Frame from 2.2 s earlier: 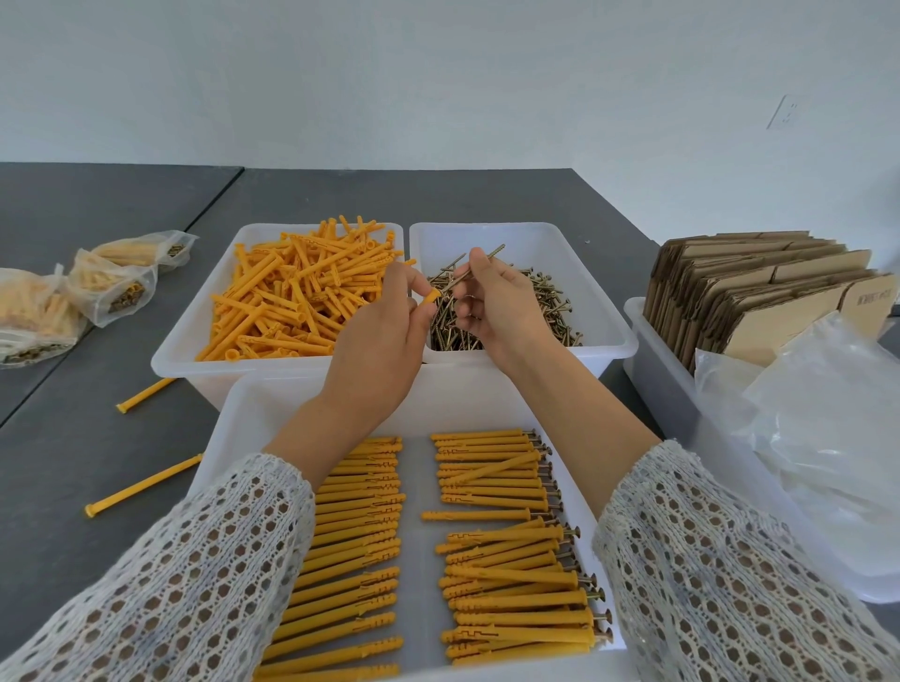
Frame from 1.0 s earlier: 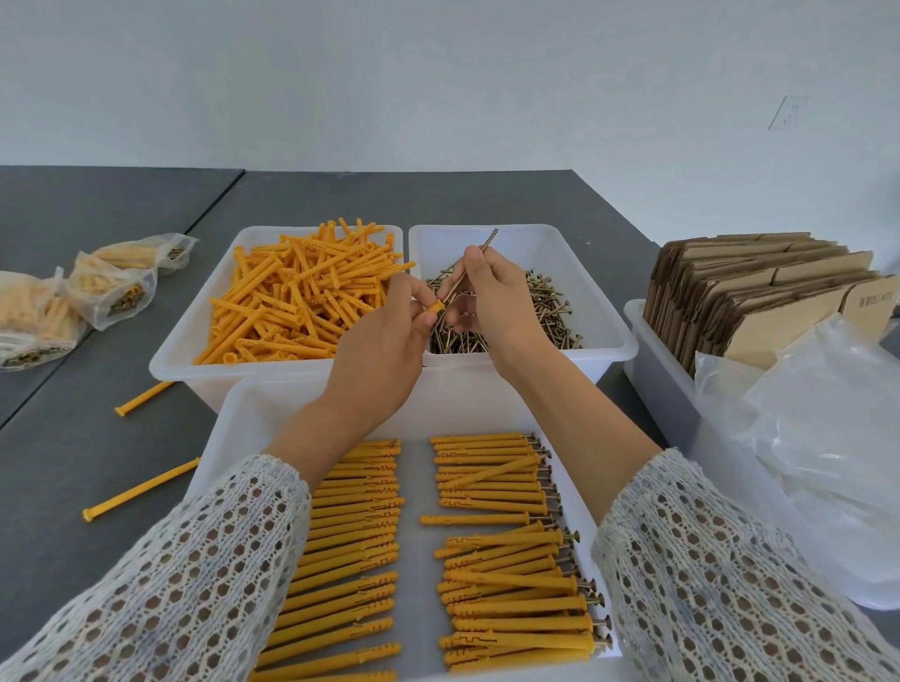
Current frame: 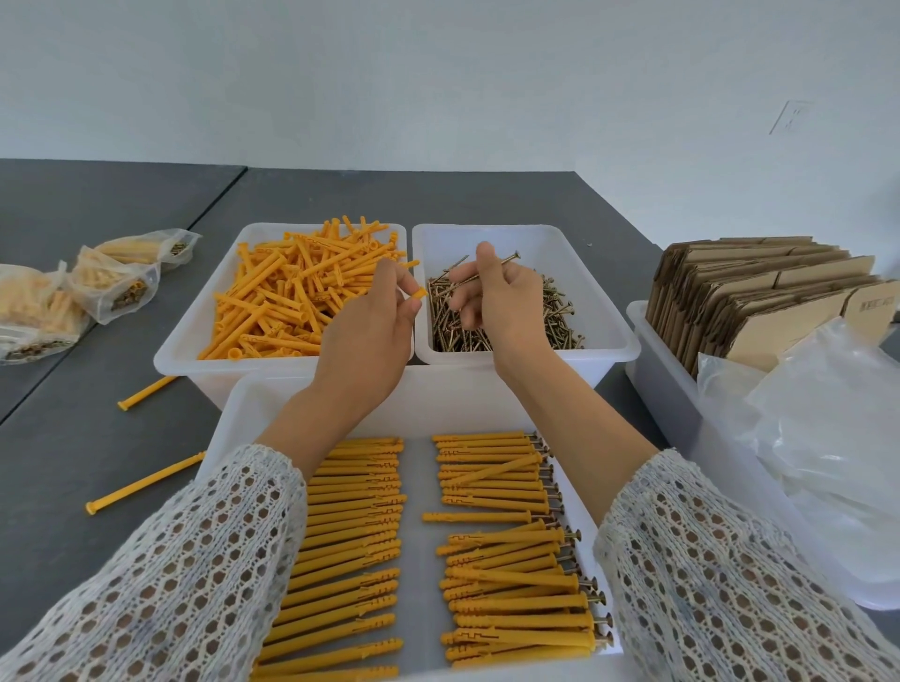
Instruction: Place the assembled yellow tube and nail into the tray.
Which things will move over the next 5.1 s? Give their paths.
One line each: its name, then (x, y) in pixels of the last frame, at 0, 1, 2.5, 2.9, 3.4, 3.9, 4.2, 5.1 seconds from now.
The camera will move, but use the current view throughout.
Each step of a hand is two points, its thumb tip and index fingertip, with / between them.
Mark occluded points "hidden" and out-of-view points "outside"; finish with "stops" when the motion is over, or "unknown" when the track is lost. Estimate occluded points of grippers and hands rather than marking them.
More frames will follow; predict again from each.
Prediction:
yellow plastic tube: (416, 295) (420, 298) (501, 421) (535, 499) (500, 508) stops
long metal nail: (482, 271) (469, 282) (529, 418) (564, 497) (563, 506) stops
left hand: (412, 295)/(408, 290) (420, 295)/(416, 291) (508, 416)/(508, 415) (539, 496)/(543, 479) (510, 366)/(504, 385) (366, 328)/(344, 312) (366, 324)/(351, 327) (395, 300)/(407, 281)
right hand: (487, 247)/(452, 280) (491, 254)/(455, 283) (521, 289)/(506, 277) (511, 290)/(495, 282) (479, 306)/(480, 311) (468, 337)/(472, 325) (464, 333)/(474, 340) (482, 331)/(490, 334)

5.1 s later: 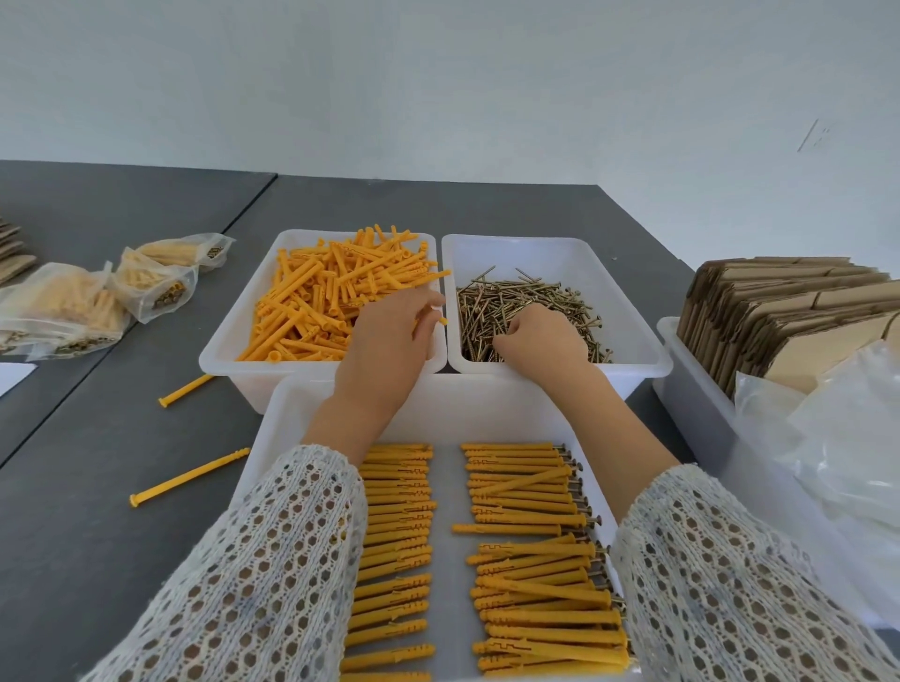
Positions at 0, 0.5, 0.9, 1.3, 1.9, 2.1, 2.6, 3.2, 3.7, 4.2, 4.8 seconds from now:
yellow plastic tube: (433, 315) (424, 330) (441, 312) (448, 314) (496, 308) (550, 389) (552, 472) hidden hidden hidden hidden
long metal nail: hidden (513, 301) (531, 278) (539, 283) (514, 284) (577, 373) (580, 459) hidden hidden hidden hidden
left hand: (430, 309)/(442, 291) (432, 317)/(450, 315) (436, 318)/(442, 305) (443, 318)/(445, 317) (502, 316)/(488, 333) (553, 399)/(532, 406) (543, 467)/(533, 463) (556, 513)/(544, 494) (470, 530)/(469, 515) (467, 507)/(470, 511) (458, 496)/(466, 494)
right hand: (512, 342)/(521, 346) (506, 296)/(507, 310) (533, 279)/(520, 283) (547, 279)/(531, 284) (568, 281)/(527, 289) (575, 296)/(546, 285) (559, 298)/(544, 286) (555, 300)/(541, 289) (550, 303)/(535, 291) stops

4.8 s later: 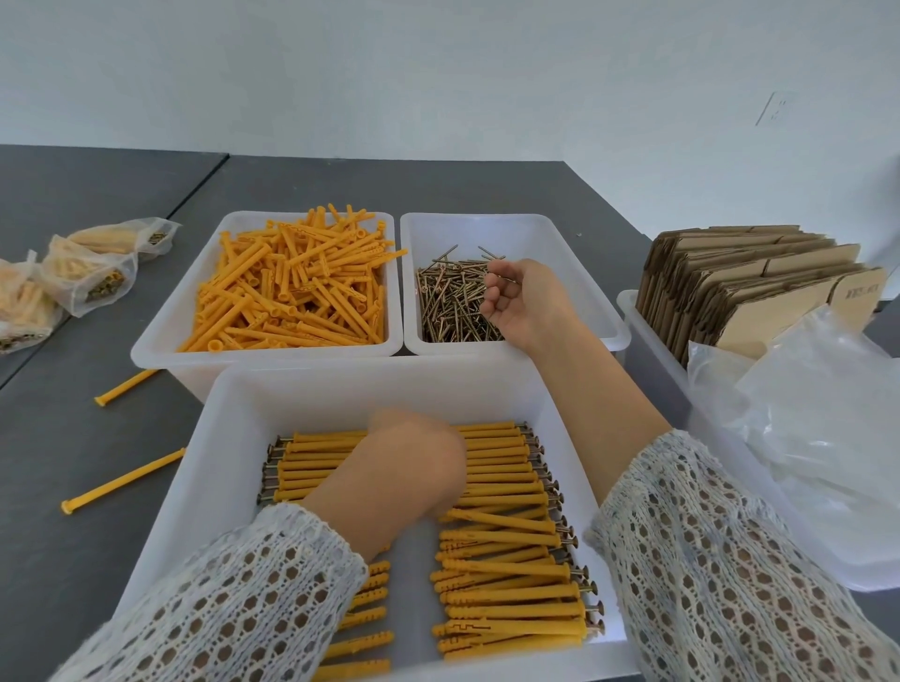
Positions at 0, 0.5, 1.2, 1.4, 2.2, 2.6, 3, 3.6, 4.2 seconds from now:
bunch of yellow tubes with nails: (503, 540) (505, 539) (503, 542) (504, 547) (507, 565) (508, 576) (504, 568) stops
yellow tube with nail: (474, 426) (474, 426) (474, 426) (474, 426) (474, 426) (474, 426) (484, 445) (499, 475) (488, 493)
left hand: (418, 479)/(424, 477) (575, 555)/(527, 433) (572, 539)/(514, 432) (577, 559)/(528, 445) (586, 622)/(556, 474) (589, 613)/(561, 488) (557, 468)/(547, 429) (481, 456)/(507, 457) (511, 378)/(532, 396)
right hand: (505, 278)/(487, 270) (502, 281)/(487, 270) (501, 279)/(485, 272) (501, 279)/(485, 271) (499, 280)/(483, 272) (497, 280)/(482, 273) (499, 281)/(483, 273) (498, 281)/(480, 274) (500, 291)/(494, 301)

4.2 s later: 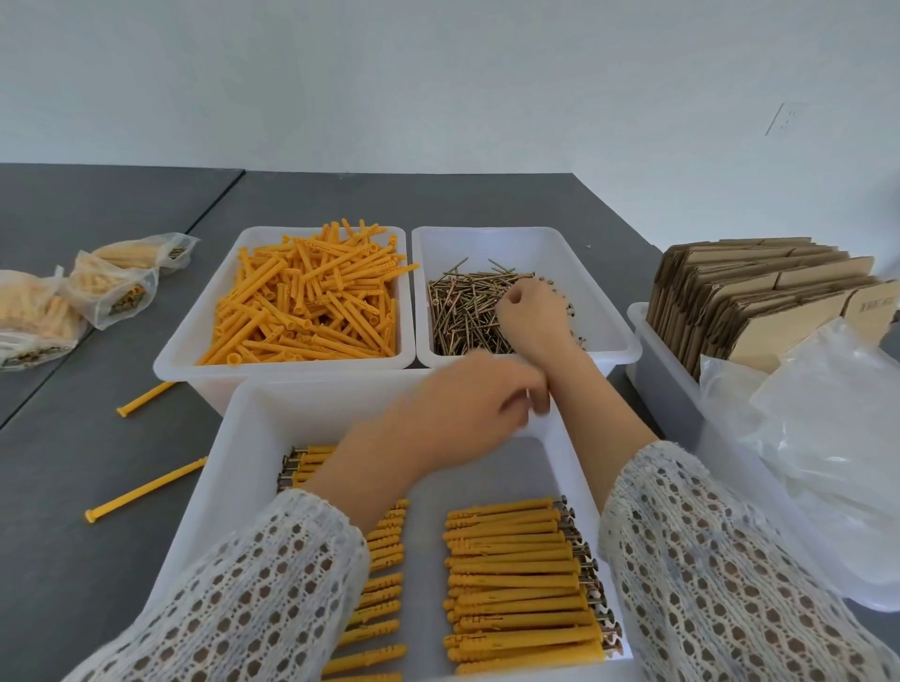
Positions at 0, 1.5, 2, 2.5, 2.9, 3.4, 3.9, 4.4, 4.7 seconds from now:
yellow plastic tube: hidden (344, 316) (373, 304) (398, 315) (417, 291) (467, 488) (497, 489) stops
long metal nail: hidden (476, 269) (477, 270) (459, 276) (440, 283) (504, 396) (553, 481) stops
left hand: (522, 392)/(543, 409) (362, 309)/(355, 304) (377, 301)/(380, 293) (416, 311)/(413, 300) (423, 292)/(423, 286) (527, 459)/(517, 455) (531, 411)/(533, 424) (351, 324)/(332, 310) (357, 326)/(344, 336)
right hand: (510, 304)/(504, 313) (486, 272)/(476, 254) (491, 251)/(501, 249) (477, 245)/(489, 250) (456, 241)/(453, 277) (575, 285)/(546, 283) (525, 297)/(521, 310) (480, 353)/(489, 344) (489, 345)/(496, 351)

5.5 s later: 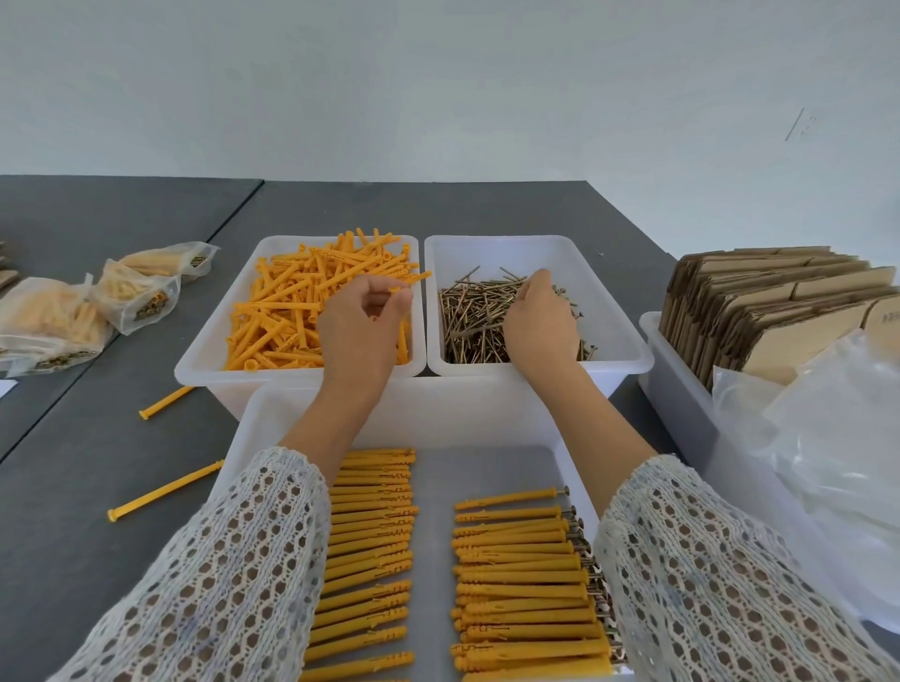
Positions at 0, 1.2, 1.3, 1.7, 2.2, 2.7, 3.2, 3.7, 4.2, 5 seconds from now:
yellow plastic tube: (380, 300) (428, 321) (425, 323) (424, 318) (423, 321) (435, 313) (508, 437) (506, 464) (504, 491) (504, 491)
long metal nail: hidden (476, 281) (465, 283) (477, 277) (453, 289) (446, 253) (539, 437) (550, 462) (560, 486) (560, 486)
left hand: (403, 287)/(402, 286) (436, 318)/(439, 339) (431, 317)/(440, 332) (438, 314)/(445, 332) (437, 312)/(447, 331) (449, 268)/(468, 279) (535, 435)/(512, 449) (541, 463)/(534, 460) (510, 344)/(487, 377) (398, 337)/(405, 339)
right hand: (530, 305)/(526, 294) (472, 279)/(449, 284) (460, 283)/(438, 291) (475, 273)/(445, 279) (444, 296)/(429, 321) (536, 277)/(498, 288) (536, 307)/(525, 292) (524, 307)/(511, 295) (489, 350)/(486, 357) (463, 346)/(478, 359)

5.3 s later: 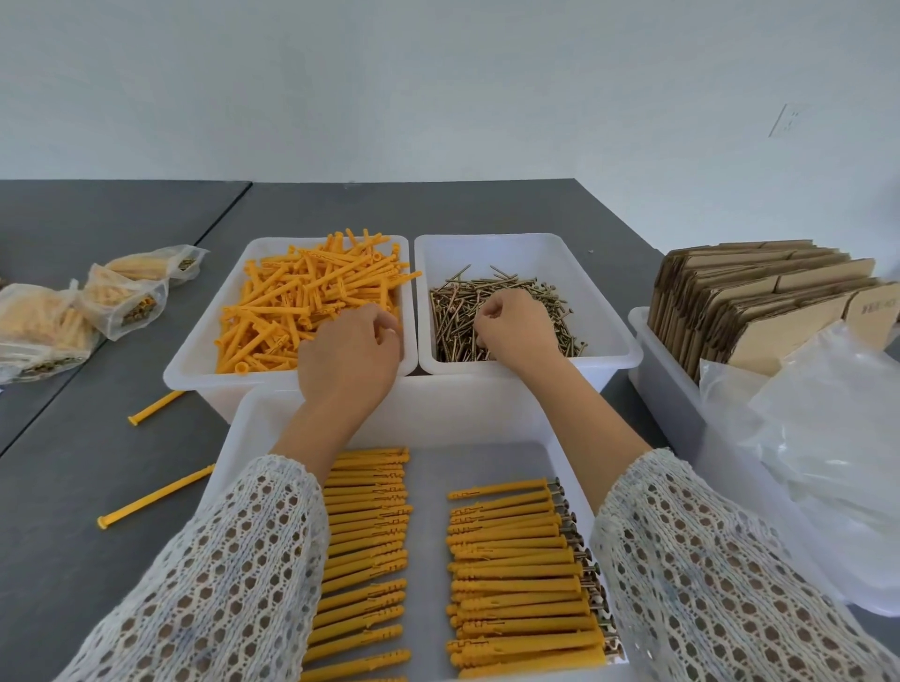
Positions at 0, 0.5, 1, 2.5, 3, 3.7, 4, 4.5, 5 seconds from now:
yellow plastic tube: hidden (409, 315) (420, 309) (423, 312) (423, 312) (426, 312) (425, 312) (424, 283) (518, 371)
long metal nail: hidden (486, 283) (497, 278) (492, 289) (490, 293) (492, 292) (468, 293) (440, 239) (559, 315)
left hand: (382, 328)/(397, 323) (399, 318)/(401, 318) (395, 311)/(416, 316) (396, 312)/(417, 319) (397, 312)/(417, 321) (401, 311)/(419, 323) (401, 313)/(417, 322) (417, 295)/(428, 304) (517, 374)/(526, 391)
right hand: (489, 321)/(479, 328) (499, 272)/(483, 279) (537, 273)/(516, 269) (516, 278)/(492, 283) (510, 285)/(489, 287) (522, 285)/(501, 284) (477, 286)/(457, 295) (509, 253)/(457, 271) (554, 286)/(526, 282)

